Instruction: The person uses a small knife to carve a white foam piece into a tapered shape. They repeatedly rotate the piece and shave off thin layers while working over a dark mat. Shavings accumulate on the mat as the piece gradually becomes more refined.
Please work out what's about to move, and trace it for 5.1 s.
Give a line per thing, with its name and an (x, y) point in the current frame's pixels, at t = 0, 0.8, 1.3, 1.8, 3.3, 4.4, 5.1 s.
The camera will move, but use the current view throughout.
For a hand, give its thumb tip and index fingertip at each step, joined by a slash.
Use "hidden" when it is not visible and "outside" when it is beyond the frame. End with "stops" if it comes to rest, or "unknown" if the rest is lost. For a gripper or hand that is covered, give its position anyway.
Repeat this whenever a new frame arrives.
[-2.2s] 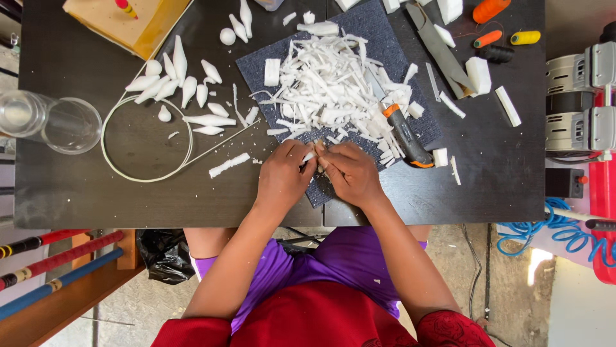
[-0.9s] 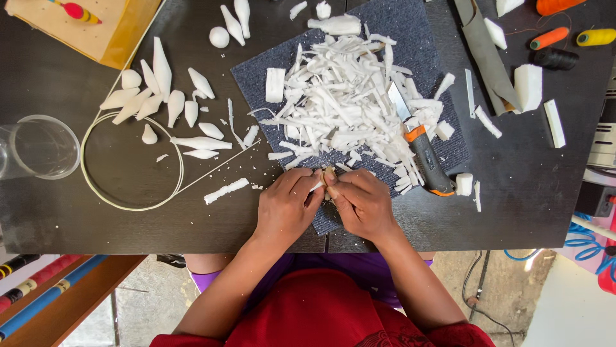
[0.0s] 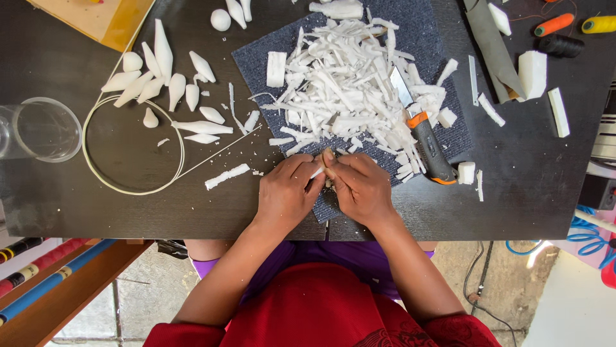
tapered white foam piece: (317, 173) (328, 167) (331, 169) (330, 166) (327, 159) stops
small brown sandpaper strip: (328, 156) (351, 156) (350, 154) (354, 150) (348, 151) (364, 141) (357, 156)
left hand: (322, 169)/(318, 165) (328, 173)/(326, 159) (330, 175)/(333, 162) (327, 172)/(328, 159) (329, 169)/(319, 153) stops
right hand: (330, 170)/(326, 166) (357, 165)/(350, 152) (359, 163)/(351, 149) (363, 163)/(357, 146) (357, 166)/(354, 148) (367, 156)/(364, 140) (360, 171)/(358, 154)

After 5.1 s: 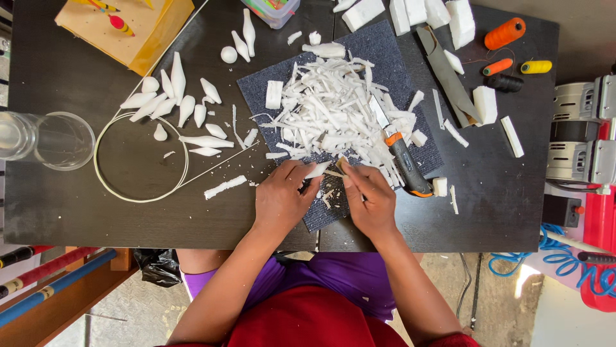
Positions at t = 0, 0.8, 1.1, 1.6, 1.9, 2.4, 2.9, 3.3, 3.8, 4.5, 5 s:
small brown sandpaper strip: (343, 164) (326, 163) (325, 164) (325, 163) (324, 168) (324, 160) (327, 172) (323, 177) (338, 162) (352, 154) (351, 154)
right hand: (346, 178)/(344, 161) (327, 178)/(322, 164) (326, 179)/(320, 167) (324, 177)/(321, 161) (322, 182)/(317, 171) (328, 171)/(322, 157) (330, 182)/(324, 175) (325, 184)/(319, 180) (344, 175)/(339, 161) (339, 179)/(353, 155) (337, 182)/(353, 156)

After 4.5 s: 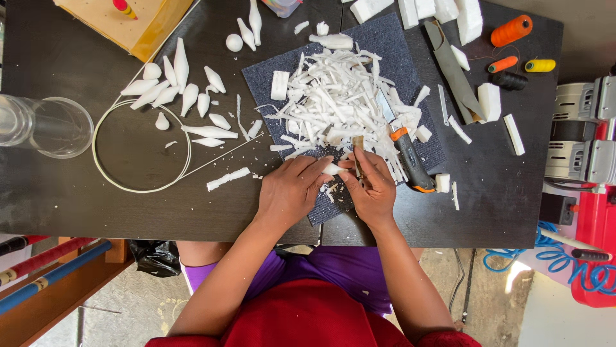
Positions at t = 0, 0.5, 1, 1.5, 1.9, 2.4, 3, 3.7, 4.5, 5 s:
tapered white foam piece: (332, 170) (330, 170) (331, 171) (332, 171) (326, 170) (315, 167) (319, 165) (317, 167) stops
small brown sandpaper strip: (358, 147) (358, 148) (357, 148) (357, 150) (353, 153) (352, 151) (336, 155) (329, 159) stops
left hand: (328, 174)/(330, 160) (328, 175)/(325, 160) (327, 176)/(324, 166) (328, 177)/(326, 164) (324, 179)/(317, 162) stops
right hand: (344, 173)/(359, 148) (342, 175)/(359, 150) (342, 177)/(358, 149) (341, 178)/(359, 151) (338, 186)/(355, 156) (349, 178)/(354, 155) (350, 171)/(344, 152) (332, 172)/(327, 157) (331, 173)/(328, 158) (328, 176)/(323, 166)

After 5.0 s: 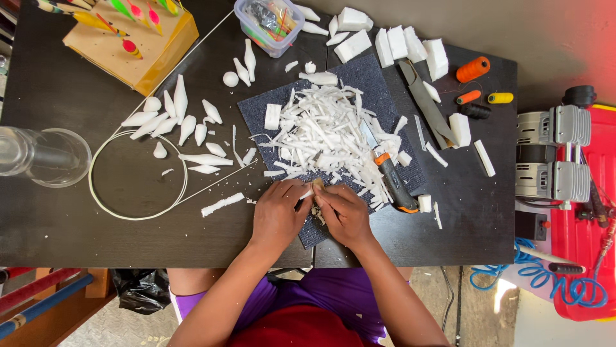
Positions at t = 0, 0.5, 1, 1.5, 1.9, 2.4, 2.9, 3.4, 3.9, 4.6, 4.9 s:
right hand: (319, 198)/(314, 189) (314, 198)/(312, 182) (318, 196)/(311, 181) (317, 193)/(310, 177) (318, 199)/(310, 187) (315, 193)/(308, 180) (319, 195)/(308, 186) (317, 197)/(308, 187) (316, 190)/(308, 177) stops

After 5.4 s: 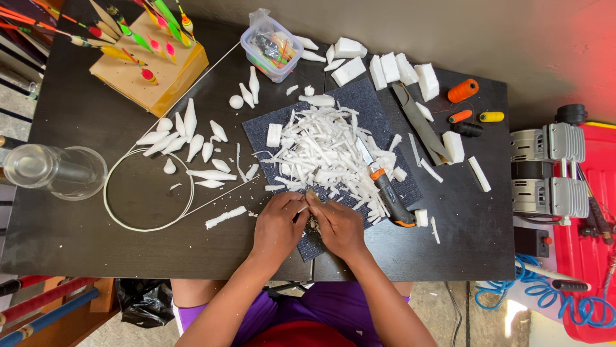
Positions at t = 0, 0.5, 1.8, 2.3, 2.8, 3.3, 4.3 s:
tapered white foam piece: (303, 207) (304, 205) (324, 204) (319, 207) (314, 201) stops
small brown sandpaper strip: (311, 194) (313, 195) (332, 191) (330, 192) (334, 189) (319, 191) (315, 195)
left hand: (307, 207)/(306, 205) (307, 208)/(306, 204) (316, 210)/(324, 204) (310, 213)/(323, 218) (313, 207)/(312, 199) (311, 206)/(308, 194) (308, 206)/(308, 199)
right hand: (315, 206)/(305, 195) (315, 207)/(308, 199) (339, 204)/(333, 191) (337, 205)/(329, 191) (342, 204)/(334, 188) (321, 203)/(315, 189) (319, 208)/(311, 202)

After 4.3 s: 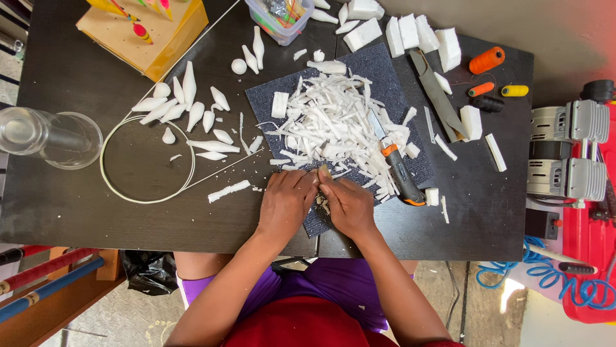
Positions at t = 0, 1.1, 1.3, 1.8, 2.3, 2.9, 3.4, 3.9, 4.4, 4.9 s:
tapered white foam piece: (317, 180) (317, 177) (318, 180) (318, 178) (317, 179) (323, 179) (330, 180) (325, 180) stops
left hand: (315, 183)/(315, 177) (317, 181)/(316, 173) (317, 184)/(317, 177) (317, 184)/(317, 177) (319, 183)/(317, 175) (324, 184)/(321, 172) (332, 185)/(327, 174) (325, 184)/(325, 176) (323, 184)/(321, 179) (322, 183)/(320, 179)
right hand: (327, 186)/(318, 179) (328, 179)/(321, 166) (329, 185)/(320, 173) (329, 178)/(320, 165) (328, 181)/(318, 170) (341, 168)/(327, 162) (343, 176)/(330, 165) (338, 184)/(326, 170) (335, 181)/(324, 175) (333, 181)/(322, 173)

